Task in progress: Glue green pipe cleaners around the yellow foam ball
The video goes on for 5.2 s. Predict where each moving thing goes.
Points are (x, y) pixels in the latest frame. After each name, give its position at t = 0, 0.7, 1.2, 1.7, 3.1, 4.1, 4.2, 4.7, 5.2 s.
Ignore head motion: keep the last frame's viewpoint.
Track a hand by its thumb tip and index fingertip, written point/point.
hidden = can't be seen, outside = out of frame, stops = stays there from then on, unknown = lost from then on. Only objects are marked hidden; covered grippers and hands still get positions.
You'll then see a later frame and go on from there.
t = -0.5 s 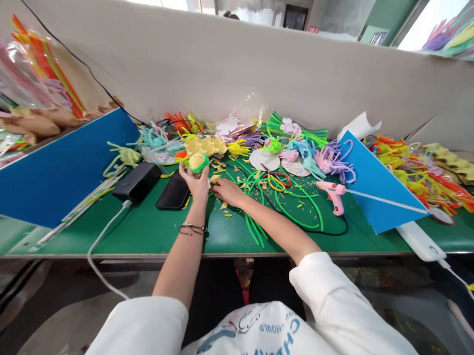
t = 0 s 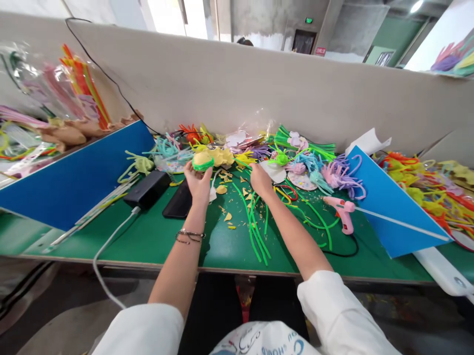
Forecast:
yellow foam ball wrapped in green pipe cleaners: (203, 161) (250, 135) (254, 143) (264, 148) (268, 154) (271, 160) stops
green pipe cleaner: (253, 200) (302, 136) (299, 144) (291, 147) (294, 154) (322, 162) stops
left hand: (213, 168)/(196, 162) (238, 131)/(254, 134) (244, 135)/(260, 141) (254, 143)/(272, 141) (267, 146)/(273, 144) (267, 146)/(271, 152) (266, 147)/(273, 156) (270, 143)/(272, 160) (268, 150)/(277, 152)
right hand: (243, 173)/(246, 167) (303, 139)/(294, 142) (288, 141)/(288, 145) (294, 142)/(285, 148) (278, 151)/(282, 156) (273, 150)/(281, 155) (273, 149)/(281, 154) (272, 151)/(278, 155) (276, 149)/(280, 153)

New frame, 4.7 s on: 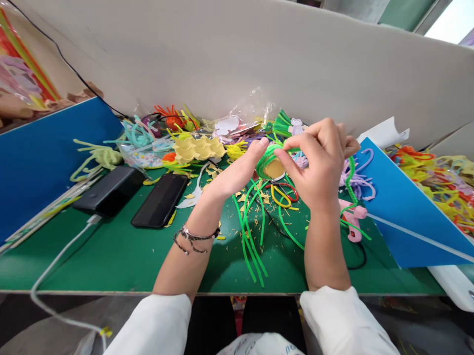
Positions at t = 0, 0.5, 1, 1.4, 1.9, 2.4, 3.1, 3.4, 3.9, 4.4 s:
yellow foam ball wrapped in green pipe cleaners: (271, 162) (272, 157) (271, 153) (270, 152) (269, 153) (270, 152) (270, 151) (269, 151) (271, 160) (268, 151)
green pipe cleaner: (351, 166) (353, 166) (352, 167) (352, 167) (351, 167) (349, 170) (348, 170) (346, 172) (340, 174) (339, 174)
left hand: (271, 134)/(272, 156) (268, 143)/(279, 145) (269, 154)/(278, 138) (274, 163)/(275, 140) (270, 157)/(271, 142) unknown

